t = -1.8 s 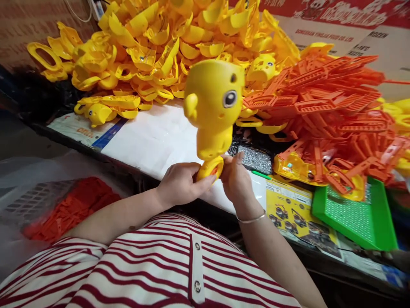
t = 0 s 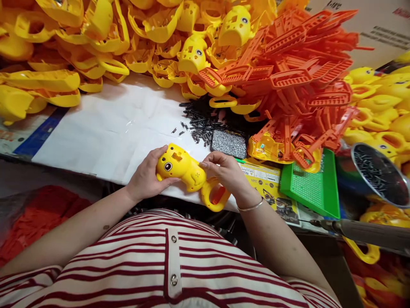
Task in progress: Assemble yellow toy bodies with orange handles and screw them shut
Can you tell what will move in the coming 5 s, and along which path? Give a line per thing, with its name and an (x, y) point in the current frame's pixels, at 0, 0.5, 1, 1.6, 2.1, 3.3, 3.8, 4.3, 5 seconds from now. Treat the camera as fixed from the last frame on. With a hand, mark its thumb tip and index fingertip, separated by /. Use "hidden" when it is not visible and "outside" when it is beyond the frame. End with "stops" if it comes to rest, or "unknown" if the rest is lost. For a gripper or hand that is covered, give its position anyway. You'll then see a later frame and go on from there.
yellow duck toy with handle: (191, 174) (190, 175) (191, 173) (190, 174) (190, 175) (183, 172) (188, 172) (194, 176) (193, 178)
left hand: (177, 178)/(168, 145) (176, 178)/(169, 147) (174, 176)/(166, 147) (171, 177)/(162, 148) (171, 178)/(163, 149) (167, 173)/(156, 144) (172, 174)/(161, 144) (177, 175)/(171, 146) (177, 176)/(168, 148)
right hand: (198, 162)/(206, 167) (198, 167)/(205, 166) (232, 143)/(229, 145) (226, 141)/(230, 146) (221, 143)/(223, 141) (202, 159)/(197, 158) (213, 158)/(208, 161) (207, 162)/(212, 162) (205, 174)/(208, 174)

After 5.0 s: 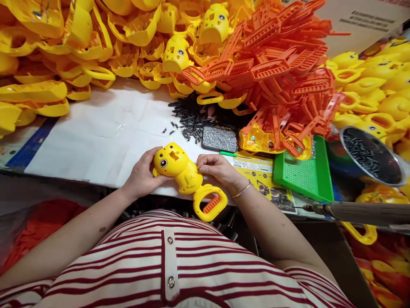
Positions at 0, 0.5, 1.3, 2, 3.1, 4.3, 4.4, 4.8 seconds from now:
left hand: (171, 176)/(160, 149) (170, 176)/(161, 150) (169, 176)/(159, 150) (172, 175)/(163, 149) (171, 174)/(165, 150) (171, 174)/(168, 149) stops
right hand: (196, 171)/(200, 170) (199, 155)/(204, 156) (219, 137)/(215, 139) (220, 132)/(215, 131) (187, 143)/(193, 142) (171, 145)/(181, 145) (169, 146)/(172, 151) (167, 148)/(170, 152)

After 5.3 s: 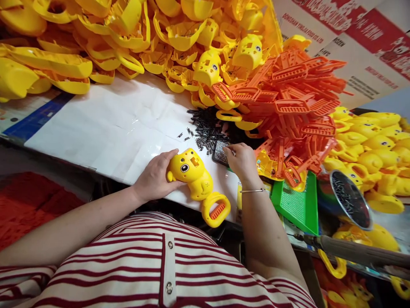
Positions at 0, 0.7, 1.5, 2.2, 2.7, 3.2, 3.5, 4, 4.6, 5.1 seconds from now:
yellow duck toy with handle: (199, 181) (198, 181) (196, 175) (196, 174) (195, 172) (195, 172) (195, 171) (190, 165) (185, 165) (164, 151)
left hand: (183, 181)/(179, 151) (182, 179)/(177, 151) (181, 176)/(173, 149) (180, 175)/(173, 148) (180, 174)/(172, 147) (179, 174)/(171, 147) (178, 173)/(168, 145) (173, 168)/(159, 141) (170, 169)/(156, 141) (150, 154)/(133, 128)

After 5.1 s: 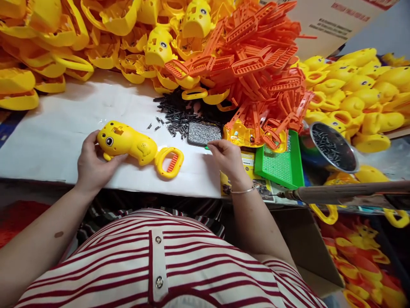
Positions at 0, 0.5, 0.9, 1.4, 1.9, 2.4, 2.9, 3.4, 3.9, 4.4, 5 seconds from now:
yellow duck toy with handle: (140, 147) (145, 148) (149, 149) (153, 153) (156, 152) stops
right hand: (208, 145)/(205, 147) (204, 133)/(202, 136) (196, 136)/(197, 136) (186, 152)/(189, 152) unknown

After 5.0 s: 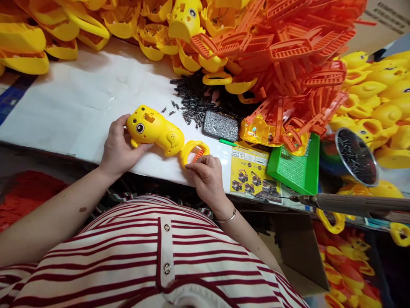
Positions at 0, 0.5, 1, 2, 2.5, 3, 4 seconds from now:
gray electric screwdriver: (360, 206) (360, 206) (367, 199) (379, 188) (364, 196) (360, 186) (324, 161)
left hand: (150, 145)/(128, 117) (154, 146)/(129, 110) (206, 124)/(207, 123) (218, 113)/(221, 110) (204, 176)/(220, 151) (204, 180)/(227, 163) (193, 166)/(197, 146)
right hand: (188, 167)/(182, 167) (224, 171)/(217, 162) unknown

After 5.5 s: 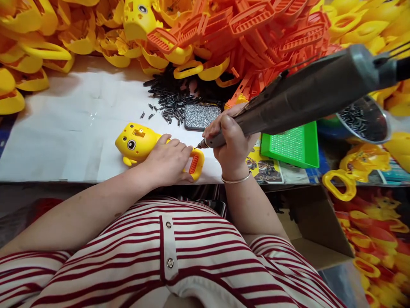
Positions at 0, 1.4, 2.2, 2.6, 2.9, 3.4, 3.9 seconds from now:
yellow duck toy with handle: (156, 147) (155, 150) (155, 147) (161, 148) (161, 149) (161, 150) (173, 164)
gray electric screwdriver: (295, 97) (317, 166) (296, 149) (285, 160) (263, 141) (249, 139) (274, 95)
left hand: (193, 175)/(188, 154) (192, 169)/(189, 139) (192, 170)/(190, 140) (162, 158)/(163, 132) (162, 157)/(170, 136) (166, 160)/(171, 138) (170, 166)/(174, 151)
right hand: (225, 115)/(223, 115) (240, 159)/(236, 148) (215, 153)/(215, 150) (230, 153)/(227, 138) (185, 149)/(188, 147) (178, 150)/(187, 146) (210, 110)/(214, 111)

